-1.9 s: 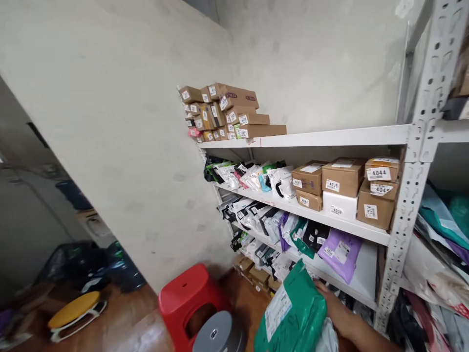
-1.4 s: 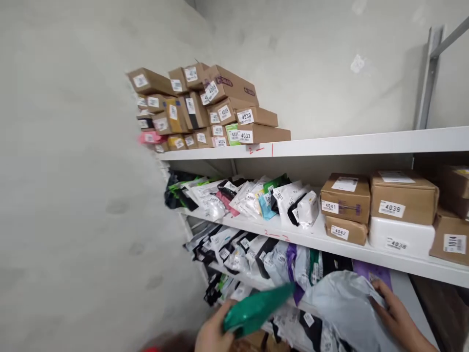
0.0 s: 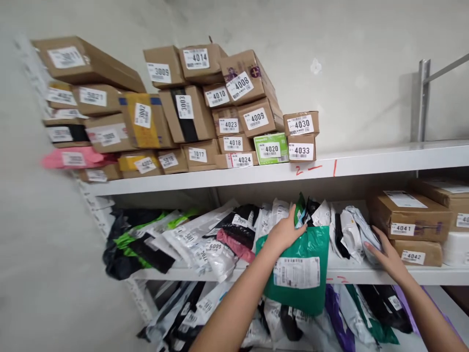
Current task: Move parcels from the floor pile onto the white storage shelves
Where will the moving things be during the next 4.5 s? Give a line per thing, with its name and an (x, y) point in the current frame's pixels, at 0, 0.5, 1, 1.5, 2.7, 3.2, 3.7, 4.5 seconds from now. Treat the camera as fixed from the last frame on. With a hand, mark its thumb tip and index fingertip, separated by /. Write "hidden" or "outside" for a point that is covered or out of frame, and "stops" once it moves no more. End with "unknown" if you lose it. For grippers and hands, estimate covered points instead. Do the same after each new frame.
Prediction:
green plastic mailer bag: (295, 269) (289, 260) (282, 260) (316, 247) (412, 283) (440, 287) outside (427, 275)
light grey plastic mailer bag: (361, 233) (356, 230) (345, 226) (366, 228) (382, 216) stops
brown cardboard box labeled 4041: (407, 214) (407, 214) (407, 214) (407, 214) (394, 205) (393, 210) (426, 200) (397, 208)
left hand: (304, 225)/(293, 208) (296, 220)/(293, 212) (292, 218)/(289, 211) (313, 215)/(308, 206) (406, 241)/(373, 222) (413, 236)/(372, 215) (450, 237)/(394, 209) (418, 231)/(374, 208)
right hand: (363, 240)/(368, 226) (352, 249)/(357, 225) (343, 246)/(342, 217) (365, 253)/(370, 233) (411, 226)/(397, 196) (425, 227)/(409, 205) outside (421, 232)/(410, 203)

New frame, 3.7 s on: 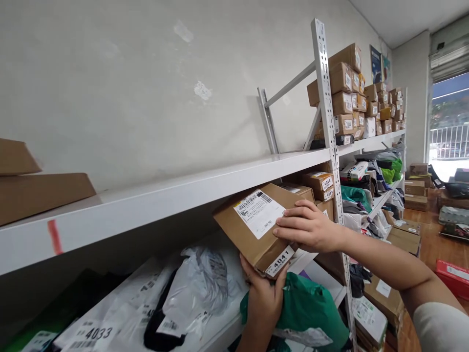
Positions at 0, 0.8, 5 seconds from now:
green plastic mailer bag: (308, 311) (274, 312) hidden
brown cardboard box labeled 4041: (262, 227) (253, 238) hidden
flat cardboard box labeled 4042: (266, 276) (266, 276) (313, 249)
left hand: (279, 260)/(238, 249) (257, 268)/(225, 254) unknown
right hand: (288, 238)/(274, 232) (271, 257)/(254, 234) (329, 294)/(353, 257)

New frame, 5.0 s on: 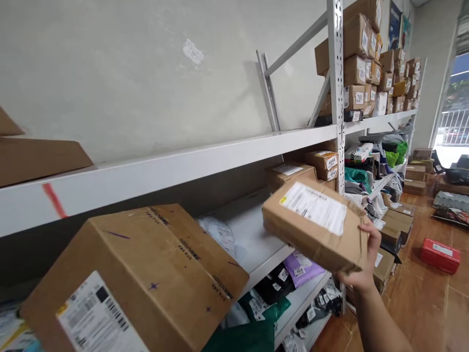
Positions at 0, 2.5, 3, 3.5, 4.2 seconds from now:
green plastic mailer bag: hidden hidden (270, 278) (277, 311) (285, 287)
flat cardboard box labeled 4042: (317, 223) hidden (277, 225) (275, 240) (275, 237)

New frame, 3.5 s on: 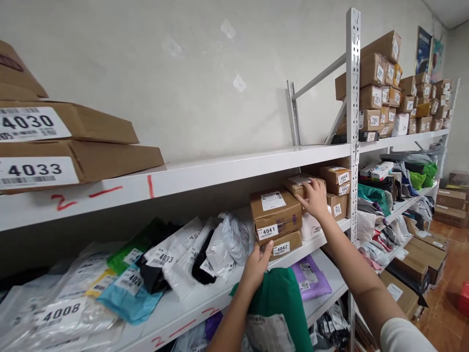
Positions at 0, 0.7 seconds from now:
green plastic mailer bag: (277, 313) (287, 292)
left hand: (272, 241)/(269, 238) (270, 237)/(261, 230)

